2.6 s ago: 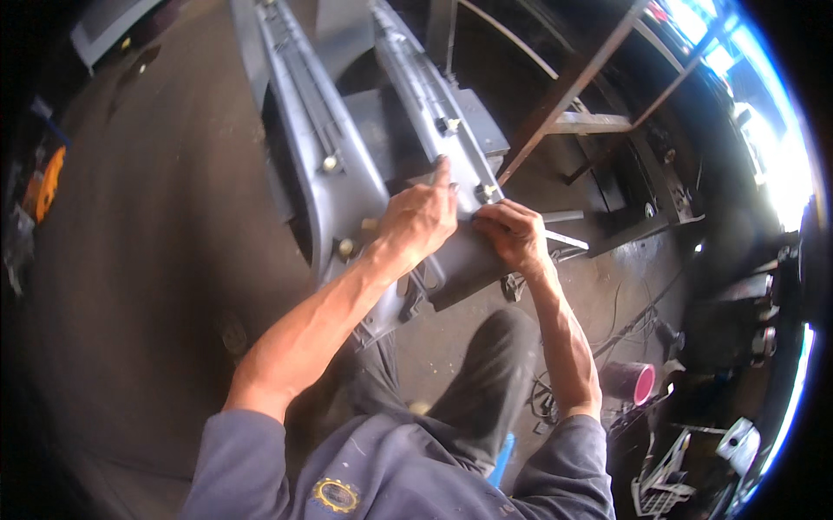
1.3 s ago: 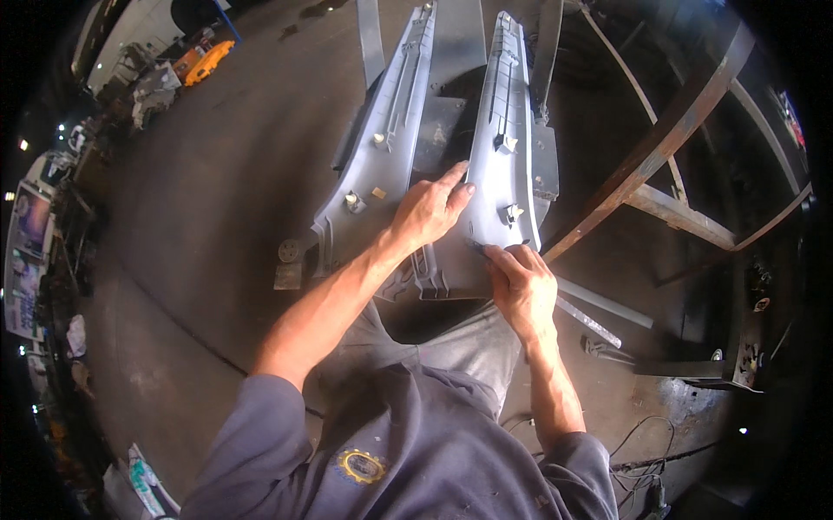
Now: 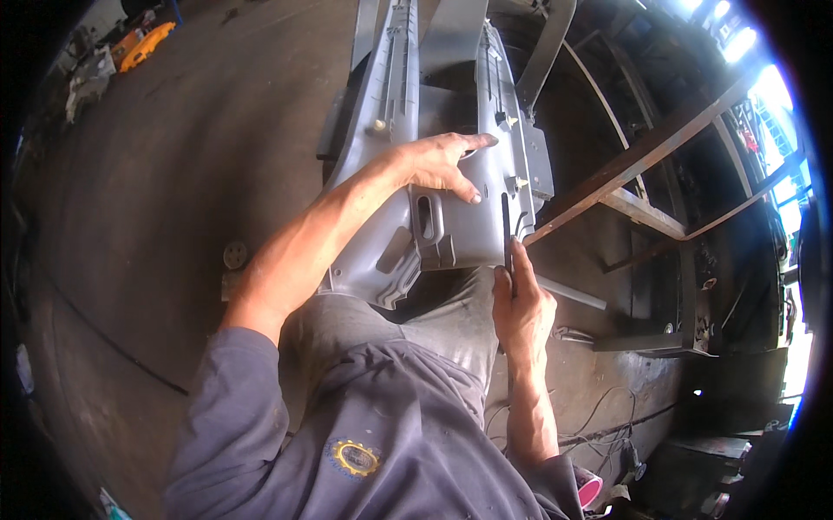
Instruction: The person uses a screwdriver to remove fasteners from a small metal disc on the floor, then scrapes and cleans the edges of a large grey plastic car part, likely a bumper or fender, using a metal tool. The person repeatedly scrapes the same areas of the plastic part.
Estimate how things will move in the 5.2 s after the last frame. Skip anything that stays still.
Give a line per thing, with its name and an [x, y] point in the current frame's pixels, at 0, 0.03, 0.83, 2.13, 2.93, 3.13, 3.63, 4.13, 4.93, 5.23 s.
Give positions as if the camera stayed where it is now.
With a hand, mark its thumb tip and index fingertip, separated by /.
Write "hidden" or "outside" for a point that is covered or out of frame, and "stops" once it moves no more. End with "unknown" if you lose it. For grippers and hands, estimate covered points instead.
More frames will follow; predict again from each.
thin dark metal scraper blade: [508, 253] [507, 254] [500, 289] [503, 274] [502, 281] [507, 269] [503, 271] [505, 274] [502, 275] [498, 275]
left hand: [469, 200]/[492, 139] [469, 200]/[492, 140] [469, 190]/[491, 174] [471, 186]/[498, 167] stops
right hand: [501, 276]/[516, 241] [500, 272]/[516, 236] [494, 245]/[498, 200] [494, 234]/[492, 193] [496, 236]/[494, 195] [507, 245]/[512, 195] [501, 239]/[510, 197] [497, 230]/[500, 201] stops

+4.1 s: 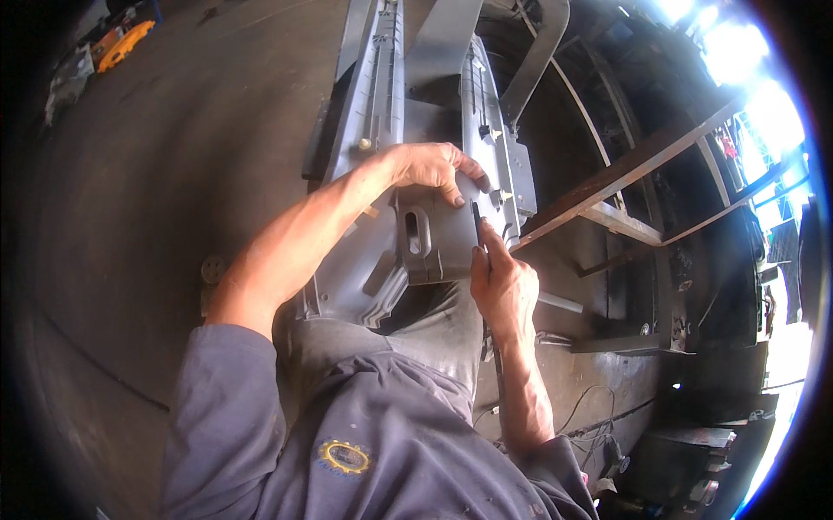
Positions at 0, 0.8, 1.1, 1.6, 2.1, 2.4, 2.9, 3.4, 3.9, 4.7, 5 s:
thin dark metal scraper blade: [489, 296] [487, 297] [482, 297] [481, 304] [483, 304] [483, 301] [482, 301] [511, 301] [515, 303] [485, 302] [485, 301]
right hand: [481, 254]/[485, 225] [481, 252]/[481, 225] [480, 254]/[481, 223] [478, 256]/[480, 228] [479, 257]/[480, 230] [478, 253]/[479, 225] [478, 255]/[477, 227] [510, 273]/[531, 233] [516, 275]/[526, 243] [479, 254]/[480, 225] [481, 253]/[480, 225]

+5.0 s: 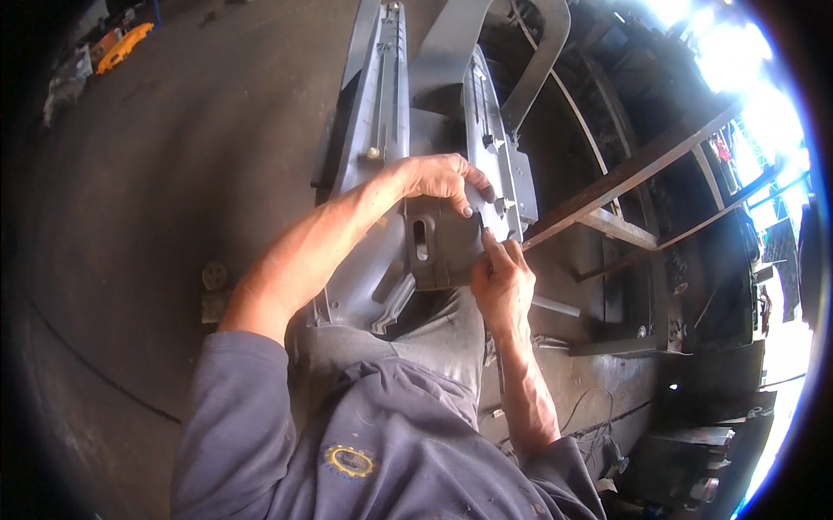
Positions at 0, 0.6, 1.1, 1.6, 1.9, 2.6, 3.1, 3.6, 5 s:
thin dark metal scraper blade: [491, 305] [491, 308] [489, 306] [489, 300] [490, 309] [492, 312] [492, 307] [490, 308] [511, 347]
right hand: [487, 258]/[486, 232] [489, 256]/[484, 233] [489, 255]/[484, 231] [491, 256]/[485, 232] [490, 260]/[485, 235] [492, 260]/[486, 237] [488, 255]/[485, 232] [489, 256]/[483, 233] [512, 319]/[531, 289]

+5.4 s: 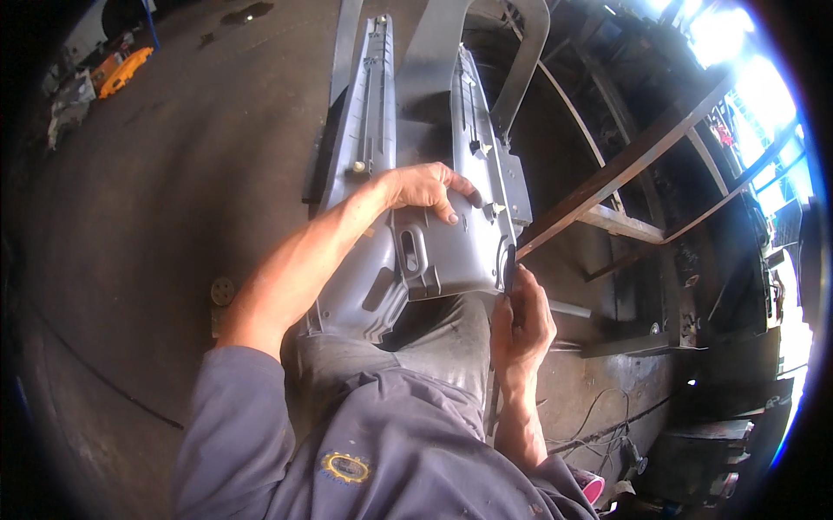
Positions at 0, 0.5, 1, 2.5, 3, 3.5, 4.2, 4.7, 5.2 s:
thin dark metal scraper blade: [504, 335] [488, 314] [488, 317] [482, 318] [481, 318] [482, 310] [480, 310] [481, 311] [481, 319]
right hand: [507, 299]/[520, 270] [481, 265]/[482, 236] [481, 264]/[477, 235] stops

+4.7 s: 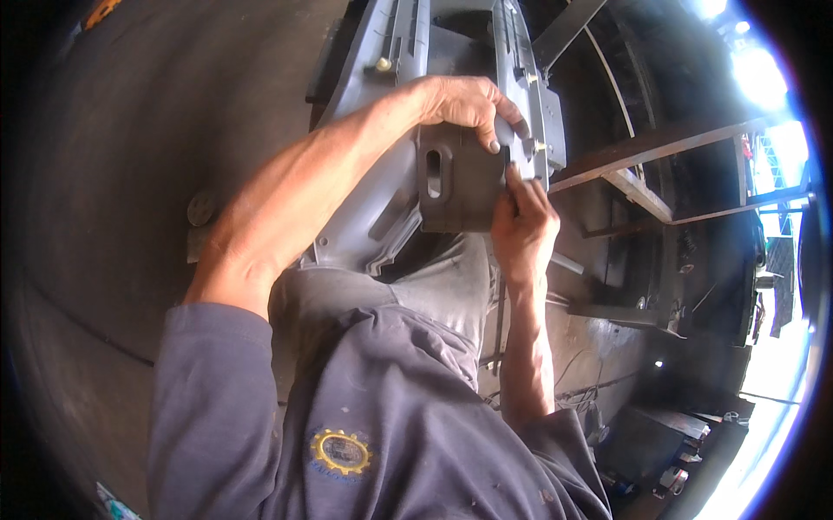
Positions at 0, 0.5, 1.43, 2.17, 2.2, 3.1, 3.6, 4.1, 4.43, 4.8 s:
thin dark metal scraper blade: [505, 256] [504, 266] [526, 266] [510, 263] [508, 261] [511, 262] [513, 264] [523, 264] [517, 268] [517, 267]
left hand: [490, 150]/[522, 138] [489, 153]/[521, 139] [485, 157]/[514, 140] [488, 159]/[521, 145] [488, 160]/[520, 145] [489, 153]/[521, 142] [486, 157]/[521, 150] [493, 159]/[526, 153] stops
right hand: [513, 199]/[510, 168] [511, 200]/[508, 172] [529, 220]/[537, 186] [512, 204]/[511, 172] [513, 205]/[511, 173] [511, 206]/[512, 173] [511, 209]/[515, 175] [514, 198]/[513, 171] stops

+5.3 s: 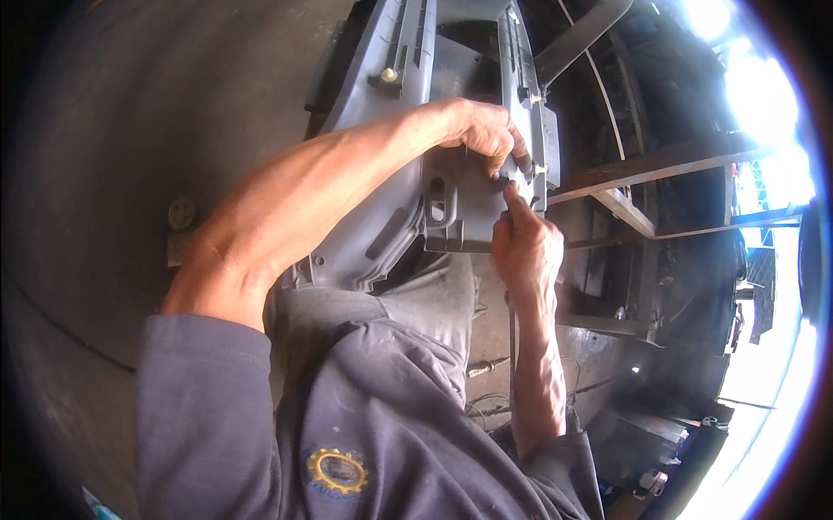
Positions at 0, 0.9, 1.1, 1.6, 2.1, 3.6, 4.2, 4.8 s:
thin dark metal scraper blade: [512, 286] [558, 270] [585, 271] [525, 293] [518, 288] [518, 290] [516, 289] [550, 287]
right hand: [508, 219]/[508, 185] [522, 209]/[510, 191] [531, 205]/[517, 182] [514, 224]/[511, 191] [511, 220]/[508, 188] [513, 221]/[509, 190] [510, 224]/[506, 192] [520, 215]/[509, 192]

